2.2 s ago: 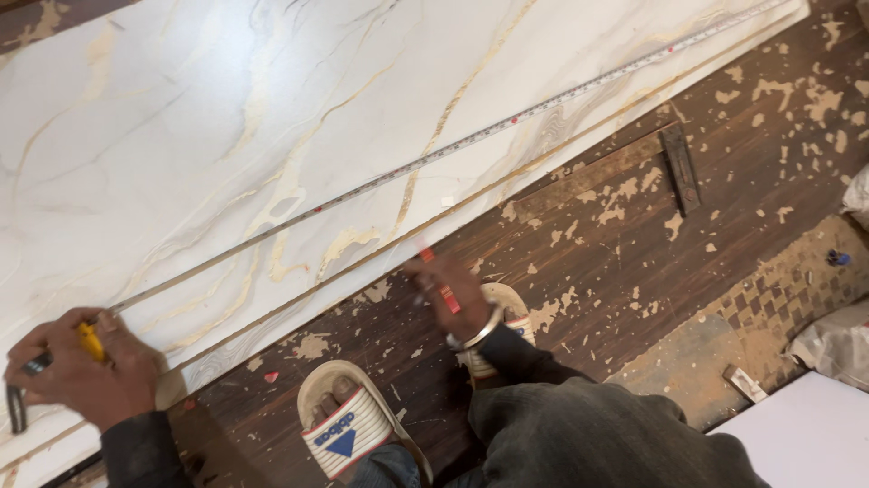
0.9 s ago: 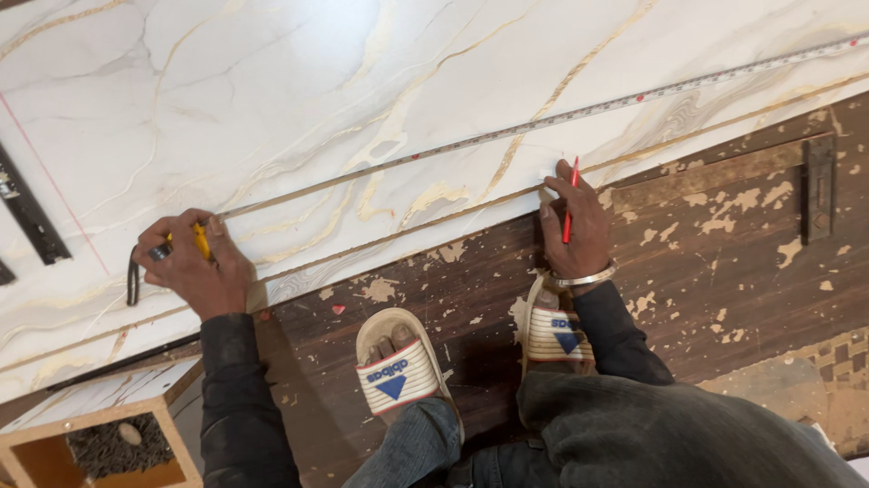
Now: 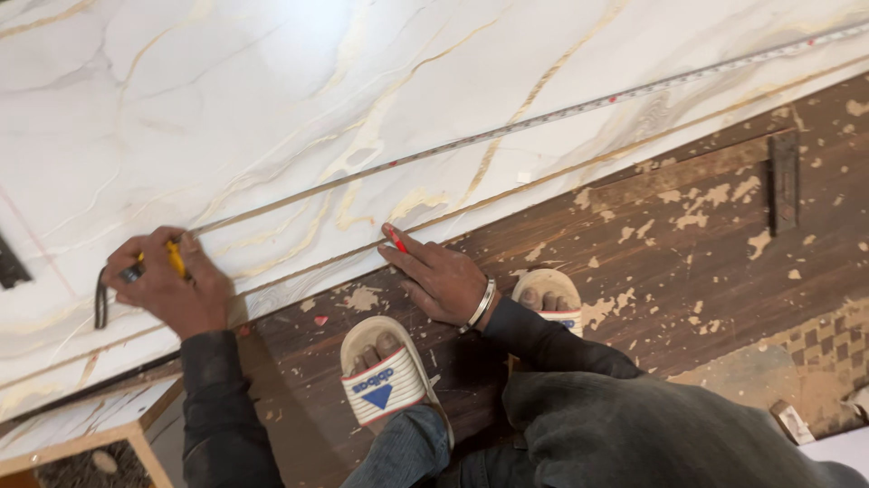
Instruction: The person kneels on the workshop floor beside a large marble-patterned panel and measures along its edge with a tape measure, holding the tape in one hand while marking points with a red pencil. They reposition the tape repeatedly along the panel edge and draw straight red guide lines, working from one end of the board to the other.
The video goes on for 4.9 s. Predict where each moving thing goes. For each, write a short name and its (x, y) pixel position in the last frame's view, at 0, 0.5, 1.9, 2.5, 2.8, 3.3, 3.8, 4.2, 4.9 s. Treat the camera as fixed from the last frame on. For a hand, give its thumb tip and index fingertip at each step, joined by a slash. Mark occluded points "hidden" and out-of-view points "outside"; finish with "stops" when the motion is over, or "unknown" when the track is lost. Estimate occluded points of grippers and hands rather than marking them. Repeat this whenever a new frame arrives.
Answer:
yellow and white tape measure: (166, 259) (158, 264) (143, 275) (136, 282) (135, 284) (145, 278) (170, 266) (185, 262) (190, 262)
red pencil: (398, 243) (561, 182) (859, 59) (866, 65) (857, 64) (680, 148) (524, 212) (418, 242) (393, 233)
left hand: (186, 251)/(190, 246) (177, 259)/(180, 255) (156, 280)/(160, 272) (151, 290)/(155, 285) (150, 292)/(155, 286) (160, 280)/(163, 271) (192, 257)/(188, 251) (203, 244)/(202, 241) (209, 246)/(207, 240)
right hand: (407, 287)/(383, 246) (537, 212)/(546, 173) (792, 67)/(853, 35) (802, 62)/(855, 43) (803, 65)/(843, 47) (641, 161)/(658, 132) (508, 238)/(503, 207) (427, 263)/(402, 242) (411, 268)/(388, 246)

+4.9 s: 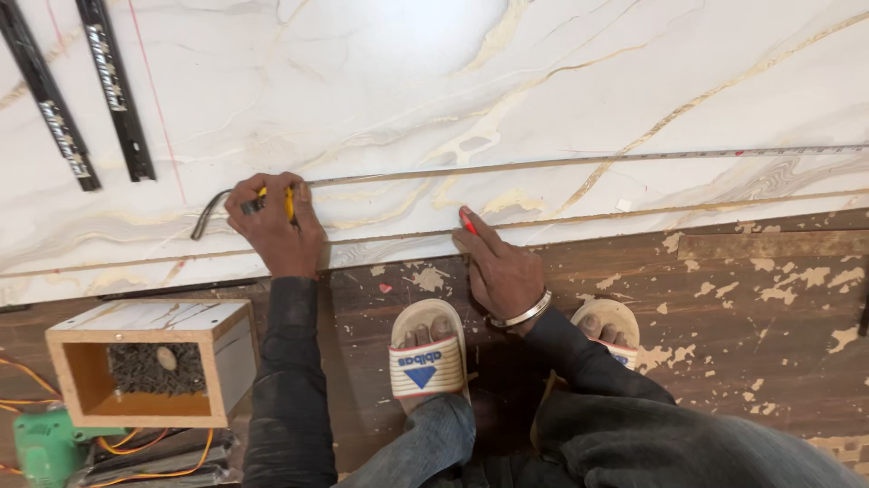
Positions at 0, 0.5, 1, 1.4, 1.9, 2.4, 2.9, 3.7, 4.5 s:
yellow and white tape measure: (280, 201) (279, 202) (277, 202) (274, 200) (264, 202) (263, 205) (262, 204) (254, 195) (251, 201)
red pencil: (468, 225) (465, 240) (459, 216) (455, 227) (632, 202) (621, 201) (612, 214) (813, 202) (768, 194)
left hand: (299, 191)/(299, 185) (301, 193)/(300, 187) (297, 192)/(298, 185) (295, 192)/(294, 185) (285, 195)/(284, 192) (283, 196)/(283, 192) (287, 196)/(285, 193) (275, 186)/(273, 183) (275, 182)/(268, 196)
right hand: (476, 263)/(460, 236) (463, 269)/(467, 250) (437, 267)/(456, 239) (439, 266)/(456, 233) (603, 221)/(612, 216) (617, 228)/(608, 230) (612, 233)/(604, 224) (778, 208)/(802, 167) (737, 223)/(766, 171)

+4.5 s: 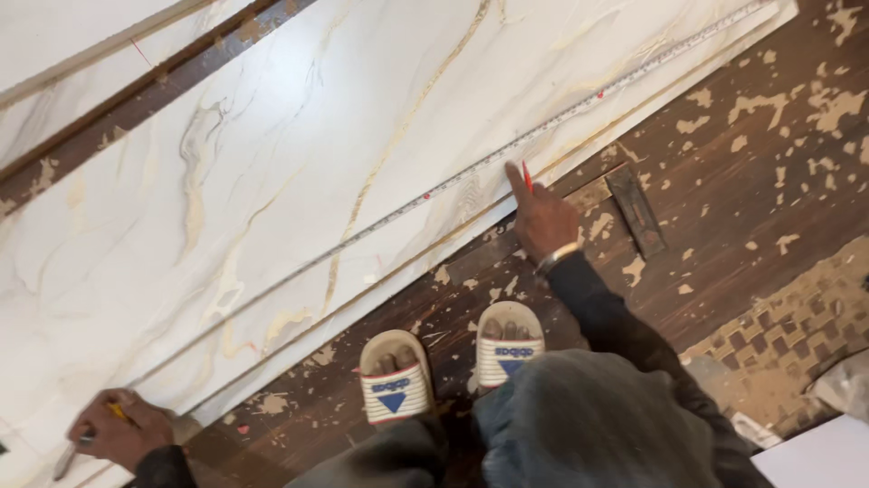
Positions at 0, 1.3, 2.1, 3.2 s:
yellow and white tape measure: (111, 413) hidden (139, 401) (133, 397)
red pencil: (527, 179) (666, 102) (624, 119) (542, 174)
right hand: (525, 209)/(510, 166) (643, 122)/(644, 81) (609, 145)/(628, 87) (527, 200)/(520, 150)

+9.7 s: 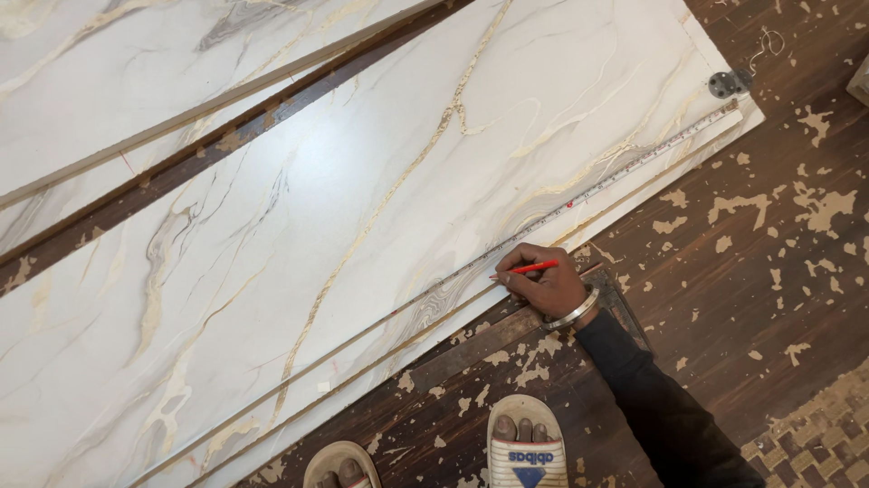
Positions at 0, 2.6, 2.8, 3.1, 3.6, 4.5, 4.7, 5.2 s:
yellow and white tape measure: hidden hidden hidden hidden (230, 453) (474, 358) (439, 362) (380, 357)
red pencil: (530, 268) (581, 226) (560, 250) (569, 228) (574, 272) (580, 309) (581, 318) (415, 329)
right hand: (501, 276)/(500, 274) (575, 228)/(596, 195) (564, 251)/(575, 208) (573, 231)/(583, 196) (563, 250)/(555, 252) (591, 275)/(583, 275) (541, 281)/(535, 284) (396, 340)/(396, 328)

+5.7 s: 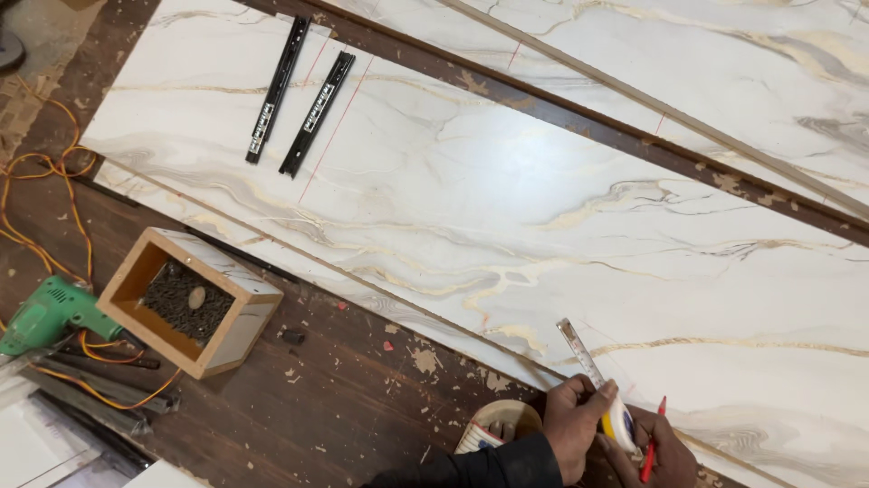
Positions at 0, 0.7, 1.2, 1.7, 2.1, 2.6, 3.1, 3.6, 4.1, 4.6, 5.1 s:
yellow and white tape measure: (619, 426) (671, 461) (695, 426) (650, 391) (619, 366) (583, 337) (539, 322) (531, 320) (590, 361) (689, 411) (685, 416)
red pencil: (653, 442) (713, 471) (727, 432) (678, 396) (639, 368) (591, 334) (551, 316) (541, 317) (606, 356) (711, 404) (702, 411)
left hand: (610, 382)/(608, 398) (564, 356)/(557, 377) (463, 294)/(464, 312) (321, 229)/(335, 235) (384, 261)/(363, 251) (539, 333)/(532, 302) (511, 322)/(502, 289) (500, 313)/(488, 283) (529, 345)/(522, 306) (627, 429)/(645, 388) (628, 439)/(647, 398)
right hand: (602, 437)/(630, 412) (665, 459)/(695, 472) (681, 420)/(704, 438) (721, 410)/(736, 421) (664, 368)/(677, 371) (561, 331)/(582, 336) (526, 317)/(546, 324) (518, 317)/(534, 320) (571, 346)/(593, 360) (663, 387)/(693, 415) (653, 393)/(687, 416)

